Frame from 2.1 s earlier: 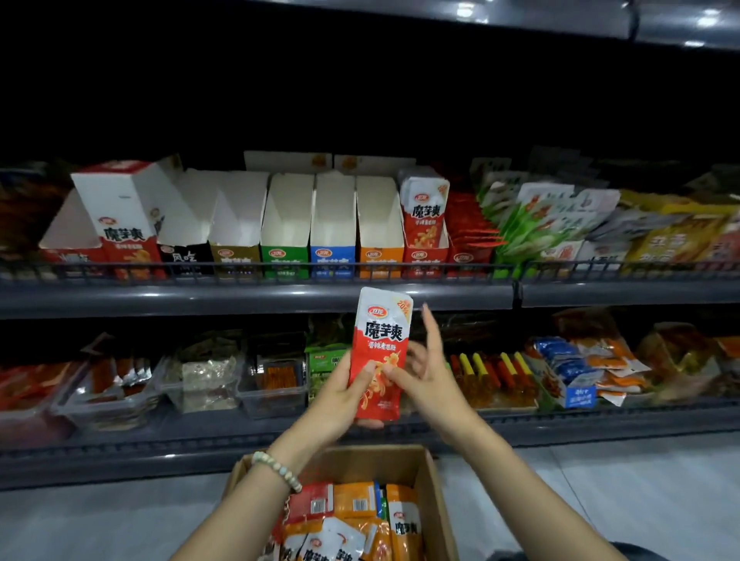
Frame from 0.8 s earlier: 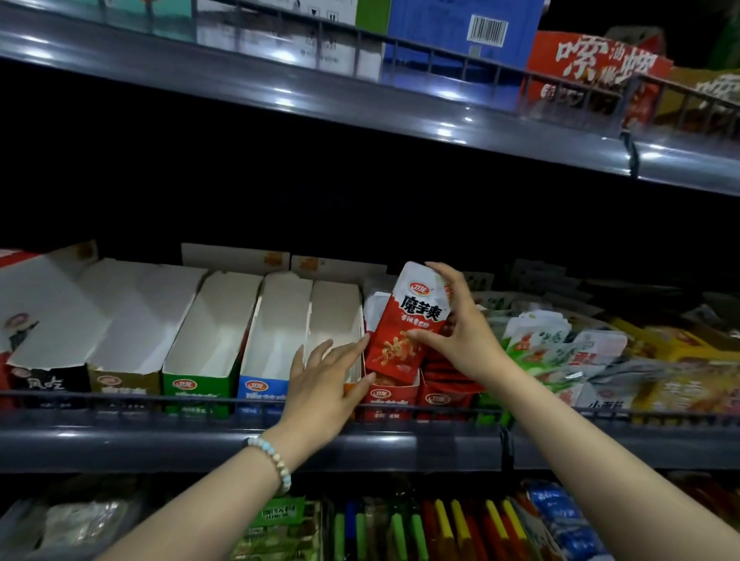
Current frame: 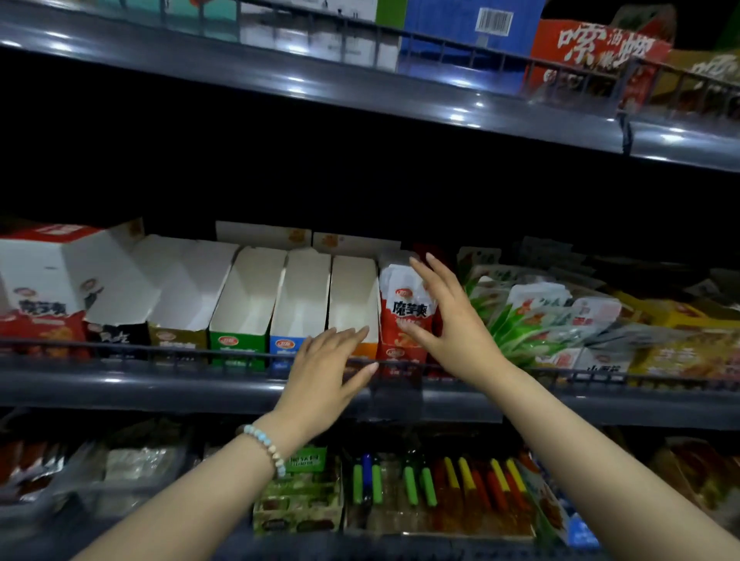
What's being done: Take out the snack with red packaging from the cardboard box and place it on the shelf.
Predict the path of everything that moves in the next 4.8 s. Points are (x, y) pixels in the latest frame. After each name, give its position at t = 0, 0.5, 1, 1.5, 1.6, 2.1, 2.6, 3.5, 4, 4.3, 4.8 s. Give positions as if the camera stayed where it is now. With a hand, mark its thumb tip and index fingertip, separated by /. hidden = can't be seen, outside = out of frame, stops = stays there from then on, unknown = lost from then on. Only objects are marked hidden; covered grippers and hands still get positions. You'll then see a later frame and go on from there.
left hand: (377, 359)/(369, 318) outside/(259, 545) outside outside outside outside outside outside outside outside outside
right hand: (399, 322)/(412, 257) outside/(312, 556) outside outside outside outside outside outside outside outside outside

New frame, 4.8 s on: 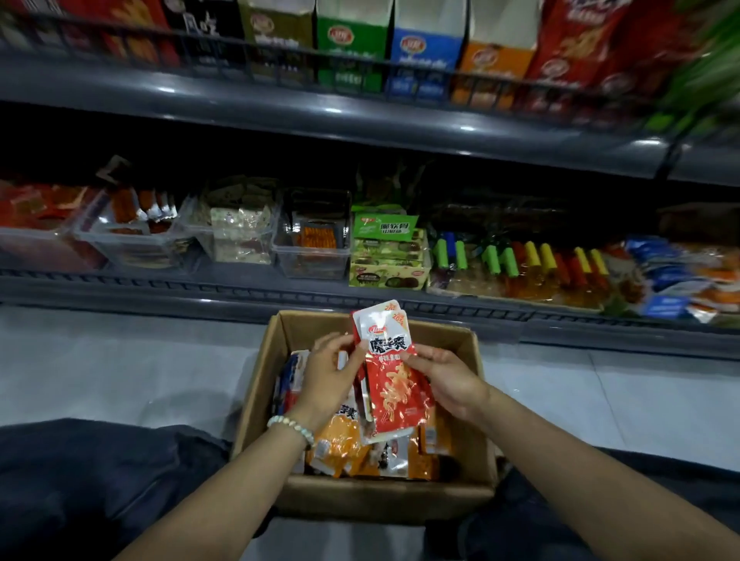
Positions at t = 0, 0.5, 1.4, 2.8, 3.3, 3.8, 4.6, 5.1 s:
red snack packet bunch: (388, 370) (429, 321) (455, 295) (585, 120) outside outside (586, 12) (586, 12)
left hand: (369, 344)/(360, 335) (411, 288)/(407, 288) (348, 236)/(360, 261) (570, 125)/(570, 88) outside (551, 27)/outside (479, 126)/(461, 96) (312, 339)/(292, 311)
right hand: (396, 357)/(388, 354) (423, 316)/(434, 300) (467, 283)/(467, 280) (574, 140)/outside outside (593, 25)/outside (520, 139)/(548, 34) (360, 369)/(372, 329)

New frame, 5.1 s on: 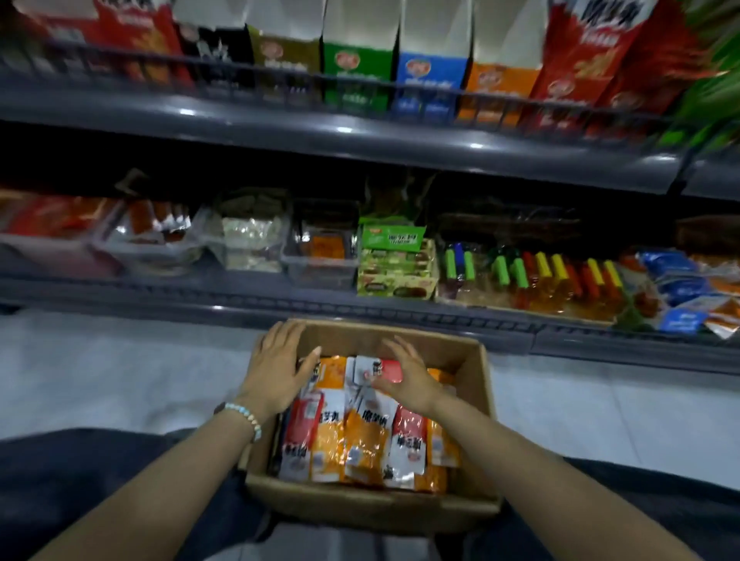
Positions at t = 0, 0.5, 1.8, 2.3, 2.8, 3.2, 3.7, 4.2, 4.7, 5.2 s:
red snack packet bunch: (407, 444) (407, 444) (411, 430) (420, 410) (409, 365) (407, 312) (406, 242) (427, 230) (420, 250) (455, 258)
left hand: (321, 346)/(302, 316) (282, 366)/(271, 345) (369, 367)/(353, 358) (373, 367)/(370, 368) (372, 350)/(375, 349) (356, 292)/(366, 292) (403, 236)/(399, 225) (398, 196)/(410, 198) (409, 226)/(413, 227) (450, 221)/(469, 236)
right hand: (368, 376)/(382, 336) (318, 416)/(324, 419) (420, 402)/(424, 408) (419, 384)/(419, 389) (437, 343)/(445, 327) (439, 313)/(439, 309) (427, 268)/(439, 264) (432, 240)/(437, 226) (427, 248)/(414, 225) (473, 196)/(447, 179)

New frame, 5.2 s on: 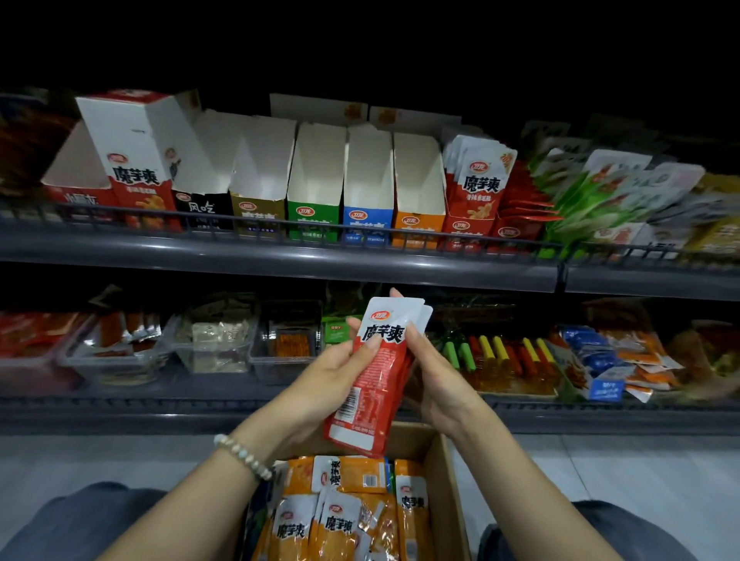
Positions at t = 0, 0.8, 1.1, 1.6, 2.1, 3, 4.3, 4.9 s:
red snack packet bunch: (377, 375) (365, 349) (388, 348) (439, 286) (525, 170) (507, 166) (484, 191) (484, 191)
left hand: (380, 339)/(397, 347) (381, 338)/(392, 353) (385, 341)/(389, 350) (437, 294)/(435, 280) (468, 207)/(454, 177) (472, 240)/(465, 204) (479, 238)/(460, 182) (338, 425)/(322, 383)
right hand: (389, 325)/(379, 301) (375, 340)/(395, 295) (394, 324)/(424, 296) (444, 294)/(464, 221) (523, 185)/(568, 107) (501, 183)/(529, 110) (497, 190)/(514, 133) (367, 425)/(379, 375)

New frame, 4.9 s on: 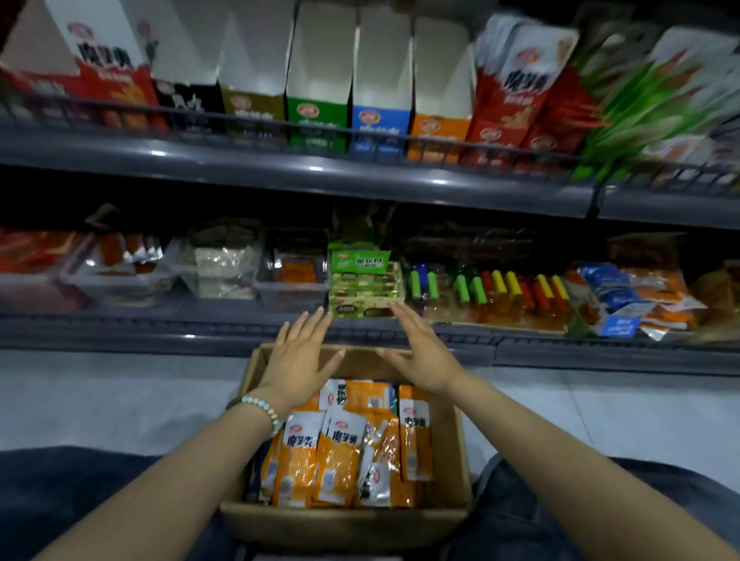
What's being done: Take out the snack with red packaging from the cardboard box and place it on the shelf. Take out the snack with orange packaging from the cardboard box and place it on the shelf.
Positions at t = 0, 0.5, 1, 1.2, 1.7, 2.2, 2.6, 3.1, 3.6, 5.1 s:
orange snack packet bunch: (339, 457) (339, 457) (336, 439) (344, 417) (375, 399) (374, 379) (360, 313) (381, 275) (389, 240) (403, 209)
blue snack packet: (280, 397) (280, 397) (293, 395) (299, 391) (306, 379) (309, 386) stops
left hand: (346, 345)/(330, 305) (310, 417)/(299, 384) (312, 436)/(308, 398) (323, 421)/(318, 394) (347, 410)/(340, 392) (367, 375)/(367, 388) (354, 285)/(356, 295) (382, 263)/(388, 261) (387, 238)/(403, 237) (399, 236)/(399, 211)
right hand: (376, 346)/(390, 298) (356, 426)/(376, 410) (344, 435)/(354, 436) (357, 416)/(361, 422) (378, 391)/(388, 397) (383, 371)/(380, 375) (376, 299)/(368, 305) (397, 258)/(381, 258) (411, 204)/(361, 215) (400, 211)/(443, 164)

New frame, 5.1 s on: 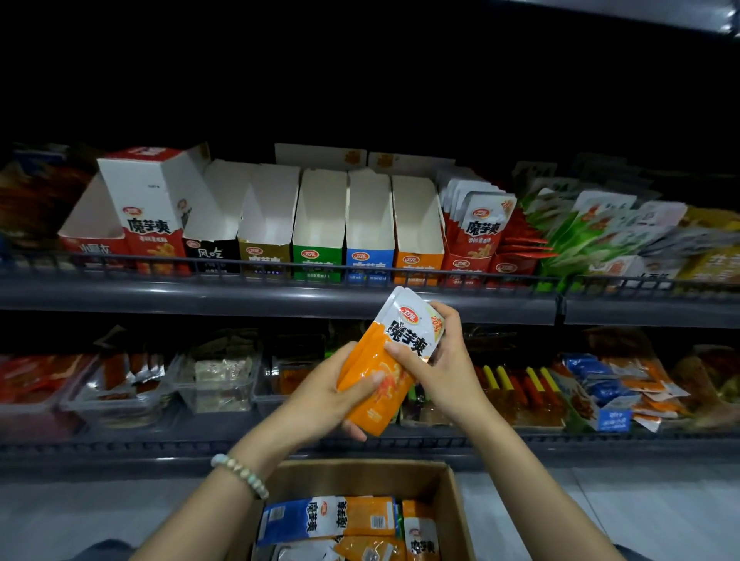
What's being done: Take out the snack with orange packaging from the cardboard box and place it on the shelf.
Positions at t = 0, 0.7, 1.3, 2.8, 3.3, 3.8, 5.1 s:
orange snack packet bunch: (390, 360) (441, 186) (427, 156) (409, 210) (409, 210) hidden hidden
orange snack packet: (365, 516) (365, 516) (365, 516) (365, 516) (365, 516) (365, 516) (361, 557)
left hand: (388, 373)/(387, 348) (400, 188)/(406, 185) (408, 229)/(394, 186) (398, 279)/(387, 234) (360, 457)/(347, 415) (314, 547)/(301, 515) outside/(322, 530)
right hand: (388, 347)/(420, 305) (453, 192)/(459, 141) (428, 160)/(437, 104) (432, 222)/(419, 172) (391, 462)/(388, 403) outside/(391, 524) outside

